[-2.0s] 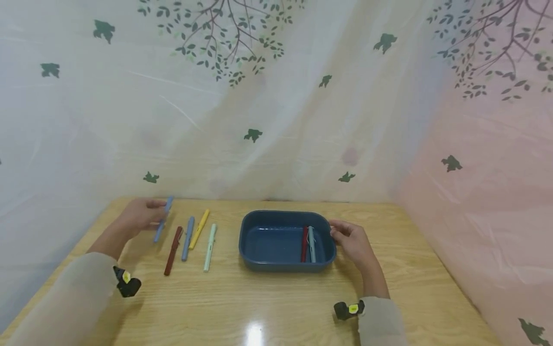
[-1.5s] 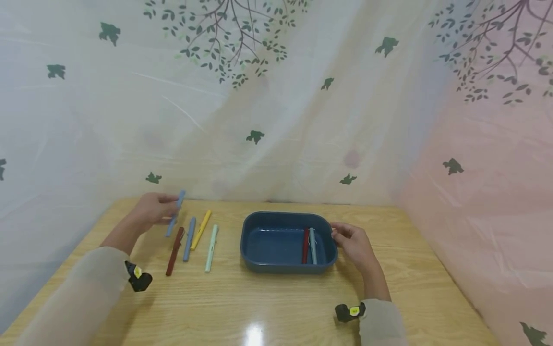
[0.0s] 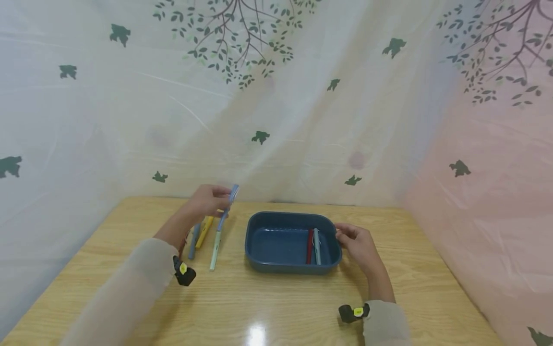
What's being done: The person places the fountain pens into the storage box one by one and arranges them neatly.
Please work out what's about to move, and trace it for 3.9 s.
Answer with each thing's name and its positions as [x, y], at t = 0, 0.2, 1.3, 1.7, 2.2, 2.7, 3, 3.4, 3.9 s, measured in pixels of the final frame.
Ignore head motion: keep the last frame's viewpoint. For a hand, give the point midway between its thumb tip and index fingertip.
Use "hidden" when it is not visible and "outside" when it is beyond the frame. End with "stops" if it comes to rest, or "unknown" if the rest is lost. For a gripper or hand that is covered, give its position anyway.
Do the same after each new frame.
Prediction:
light blue fountain pen: [228, 208] [237, 209] [264, 217] [273, 221] [284, 227] [293, 238] [295, 241] [296, 243] [300, 246]
left hand: [232, 198] [240, 200] [268, 206] [277, 210] [288, 219] [296, 228] [298, 232] [299, 235] [302, 238]

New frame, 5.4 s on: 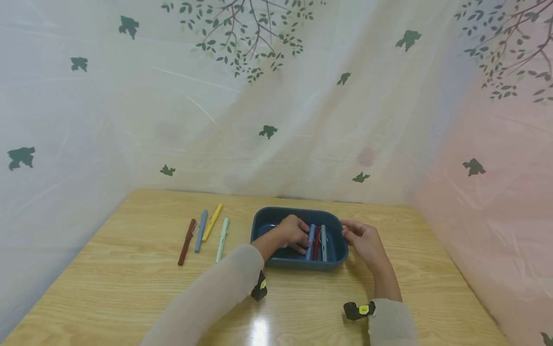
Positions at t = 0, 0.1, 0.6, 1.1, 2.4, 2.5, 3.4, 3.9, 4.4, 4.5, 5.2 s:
left hand: [310, 238] [310, 238] [308, 232] [302, 227] [257, 215] [253, 215] [208, 220] [191, 226] [186, 231] stops

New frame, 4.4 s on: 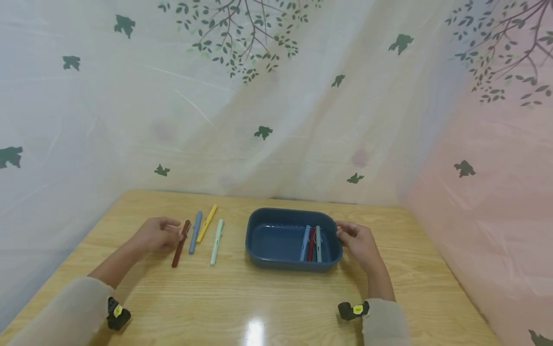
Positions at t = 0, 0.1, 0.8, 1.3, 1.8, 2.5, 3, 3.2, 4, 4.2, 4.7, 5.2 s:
dark red fountain pen: [181, 244] [181, 244] [181, 243] [179, 243] [177, 242] [180, 227] [187, 215] [191, 211] [210, 204] [217, 203] [231, 203] [246, 206]
left hand: [181, 231] [181, 232] [183, 234] [185, 236] [184, 236] [187, 219] [195, 207] [199, 204] [217, 197] [222, 196] [237, 196] [253, 200]

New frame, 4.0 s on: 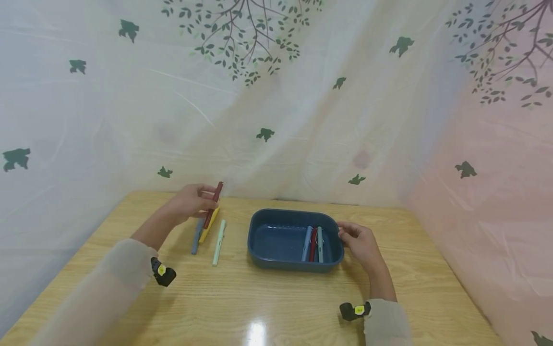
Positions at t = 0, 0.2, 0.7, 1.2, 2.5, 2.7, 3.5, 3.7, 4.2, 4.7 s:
dark red fountain pen: [213, 205] [220, 204] [233, 204] [248, 207] [280, 223] [284, 227] [296, 240] stops
left hand: [220, 198] [225, 197] [239, 197] [255, 201] [286, 218] [290, 223] [301, 237] stops

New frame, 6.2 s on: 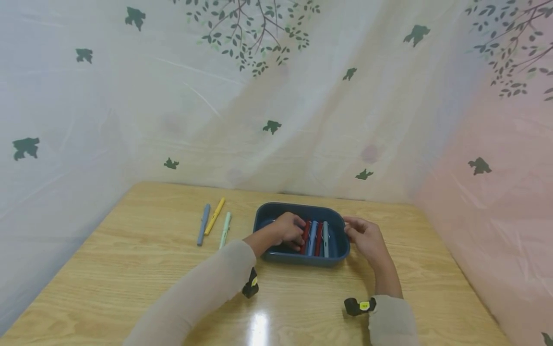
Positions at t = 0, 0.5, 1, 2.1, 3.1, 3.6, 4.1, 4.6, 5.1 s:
left hand: [305, 233] [301, 226] [290, 216] [246, 206] [212, 207] [207, 213] [208, 215] [206, 215] [201, 213]

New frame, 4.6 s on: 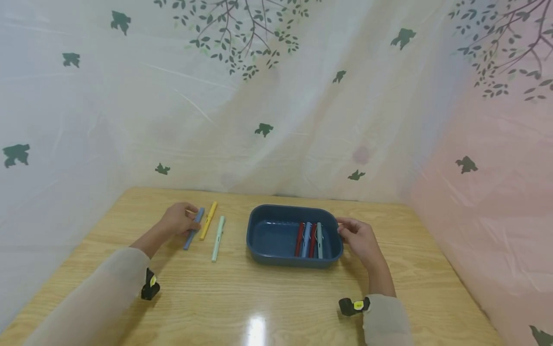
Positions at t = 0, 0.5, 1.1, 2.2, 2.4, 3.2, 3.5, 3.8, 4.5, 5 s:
light blue fountain pen: [194, 229] [188, 228] [187, 227] [192, 223] [194, 219] [212, 206] [223, 201] [232, 199] [254, 205] [269, 214]
left hand: [199, 220] [193, 219] [192, 214] [194, 209] [195, 206] [214, 192] [225, 188] [234, 187] [257, 192] [274, 201]

